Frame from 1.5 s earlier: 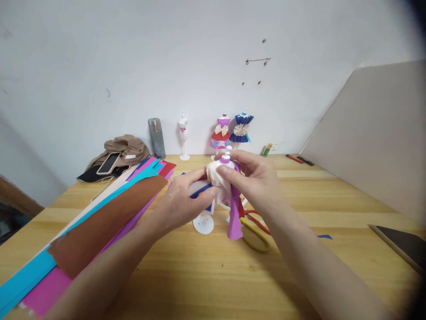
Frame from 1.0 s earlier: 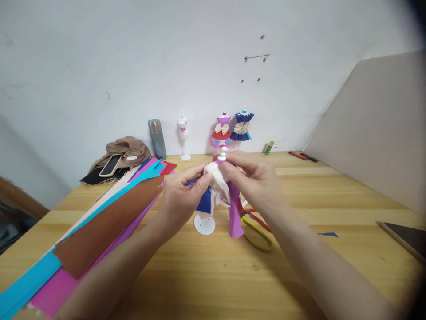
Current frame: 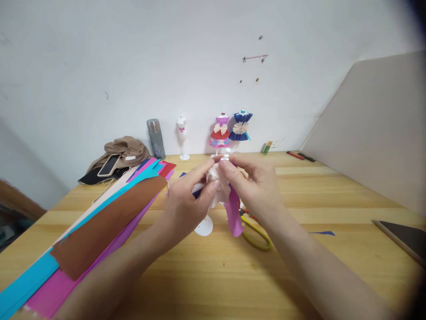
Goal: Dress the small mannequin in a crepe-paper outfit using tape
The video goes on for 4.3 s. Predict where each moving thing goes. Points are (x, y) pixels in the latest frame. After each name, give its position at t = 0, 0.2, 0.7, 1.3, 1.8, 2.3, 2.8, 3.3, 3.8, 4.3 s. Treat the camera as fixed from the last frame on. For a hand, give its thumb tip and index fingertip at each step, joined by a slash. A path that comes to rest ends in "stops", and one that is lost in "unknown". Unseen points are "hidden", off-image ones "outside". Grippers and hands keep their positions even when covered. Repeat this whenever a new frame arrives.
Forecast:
small mannequin in purple, cream, red and blue paper dress: (218, 185) (220, 185) (218, 184) (204, 181) (205, 180) (206, 181) (208, 180) (208, 181) stops
left hand: (213, 180)/(219, 161) (217, 186)/(223, 164) (218, 191)/(219, 178) (203, 181)/(202, 174) (204, 181)/(203, 177) (207, 182)/(206, 177) (208, 183)/(207, 178) (209, 183)/(207, 175) (208, 191)/(215, 171) (200, 187)/(218, 175)
right hand: (218, 161)/(215, 173) (224, 160)/(223, 178) (223, 161)/(218, 181) (210, 186)/(226, 188) (224, 189)/(230, 199) (216, 189)/(224, 202) (222, 188)/(231, 201) (217, 190)/(225, 202) (219, 188)/(219, 199) (218, 189)/(217, 199)

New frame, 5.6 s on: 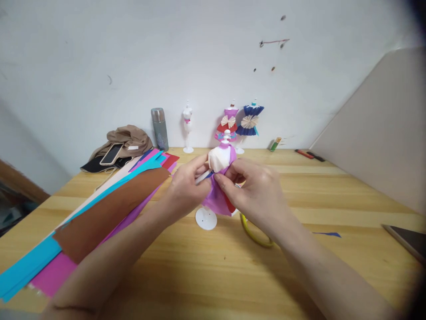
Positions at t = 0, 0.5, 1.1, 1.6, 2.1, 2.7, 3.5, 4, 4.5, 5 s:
left hand: (213, 182)/(232, 164) (216, 181)/(229, 160) (216, 179)/(224, 160) (214, 178)/(222, 164) (214, 172)/(218, 153) (213, 173)/(201, 139) (209, 175)/(206, 141) (210, 177)/(203, 139) (203, 174)/(196, 171) (209, 173)/(204, 171)
right hand: (219, 174)/(229, 187) (217, 175)/(228, 186) (224, 178)/(226, 187) (221, 177)/(227, 189) (226, 175)/(232, 192) (211, 173)/(206, 157) (208, 178)/(202, 165) (207, 178)/(206, 162) (210, 179)/(208, 169) (209, 178)/(210, 165)

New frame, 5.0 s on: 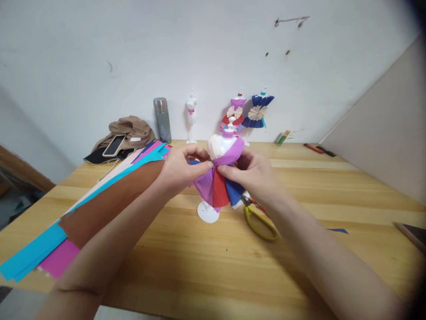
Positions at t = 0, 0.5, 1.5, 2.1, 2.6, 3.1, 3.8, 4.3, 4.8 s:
small mannequin in purple, cream, red and blue paper dress: (220, 169) (220, 167) (220, 168) (220, 168) (220, 168) (191, 145) (199, 155) (199, 158) (196, 159)
cream crepe-paper strip: hidden hidden hidden hidden hidden (287, 209) (253, 167) (232, 167) hidden
left hand: (214, 165)/(208, 162) (215, 167)/(210, 163) (221, 169)/(217, 158) (224, 174)/(223, 160) (223, 170)/(222, 156) (196, 144)/(192, 133) (201, 157)/(202, 143) (200, 158)/(200, 148) (196, 159)/(198, 151)
right hand: (214, 170)/(215, 156) (214, 168)/(214, 156) (212, 168)/(215, 155) (213, 170)/(216, 157) (211, 171)/(210, 156) (262, 177)/(260, 175) (247, 162)/(257, 165) (234, 155)/(239, 163) unknown

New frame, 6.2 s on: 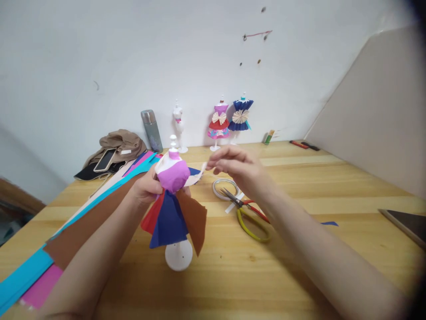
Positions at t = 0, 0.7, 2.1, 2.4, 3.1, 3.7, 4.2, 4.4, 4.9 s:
small mannequin in purple, cream, red and blue paper dress: (172, 193) (171, 196) (168, 191) (167, 192) (167, 192) (197, 157) (209, 149) (205, 148) (201, 153)
cream crepe-paper strip: (196, 176) (199, 180) (188, 184) (188, 184) (186, 185) hidden hidden hidden hidden
small light-blue paper scrap: hidden hidden (219, 183) (218, 181) (216, 177) (197, 203) (182, 176) (175, 179) (187, 197)
left hand: (167, 191)/(174, 185) (165, 194)/(175, 184) (158, 188)/(165, 183) (154, 188)/(163, 181) (153, 190)/(162, 183) (198, 152)/(196, 148) (216, 157)/(208, 159) (210, 154)/(204, 153) (200, 151)/(202, 148)
right hand: (215, 163)/(215, 159) (198, 188)/(202, 186) (211, 177)/(211, 181) (217, 187)/(207, 183) (210, 181)/(214, 183) (200, 195)/(190, 211) (188, 188)/(175, 189) (188, 191)/(173, 191) (191, 193)/(193, 201)

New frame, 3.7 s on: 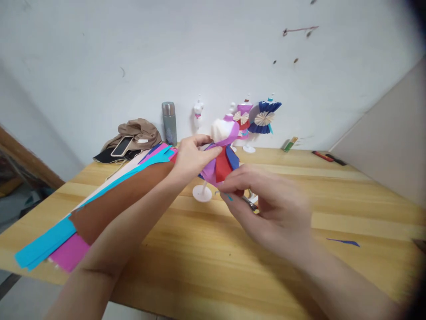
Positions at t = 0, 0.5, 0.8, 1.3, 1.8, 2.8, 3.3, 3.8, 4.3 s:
small mannequin in purple, cream, red and blue paper dress: (220, 154) (234, 147) (229, 145) (224, 150) (221, 147) (198, 179) (204, 173) (198, 175) (193, 176)
cream crepe-paper strip: hidden hidden hidden hidden hidden (227, 170) (242, 161) (247, 162) (255, 151)
small light-blue paper scrap: (229, 197) (205, 171) (198, 172) (211, 191) hidden hidden hidden hidden hidden
left hand: (223, 149)/(220, 145) (240, 156)/(232, 157) (233, 152)/(228, 151) (224, 148)/(225, 145) (223, 147)/(221, 140) (195, 168)/(197, 164) (200, 170)/(212, 159) unknown
right hand: (231, 190)/(222, 204) (210, 183)/(197, 182) (210, 186)/(195, 183) (216, 187)/(217, 196) (256, 165)/(255, 171) (233, 175)/(238, 175) (252, 164)/(262, 163) (263, 158)/(271, 162) (285, 142)/(299, 146)

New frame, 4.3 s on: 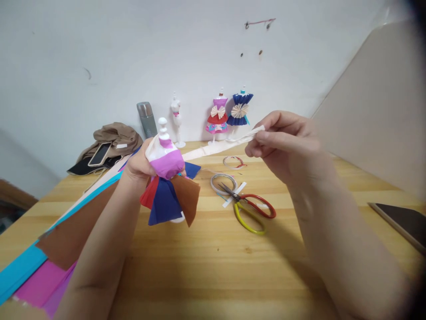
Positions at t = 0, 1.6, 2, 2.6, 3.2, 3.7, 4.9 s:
small mannequin in purple, cream, red and blue paper dress: (168, 179) (185, 146) (183, 147) (76, 107) (157, 132) (168, 134) (160, 133)
cream crepe-paper strip: (222, 146) (233, 168) (241, 168) (238, 177) stops
left hand: (151, 168)/(164, 153) (186, 145)/(186, 135) (185, 145)/(184, 136) (77, 112)/(72, 102) (159, 126)/(159, 121) (175, 134)/(170, 123) (162, 130)/(161, 125)
right hand: (247, 134)/(260, 136) (242, 153)/(236, 150) (258, 155)/(257, 158) unknown

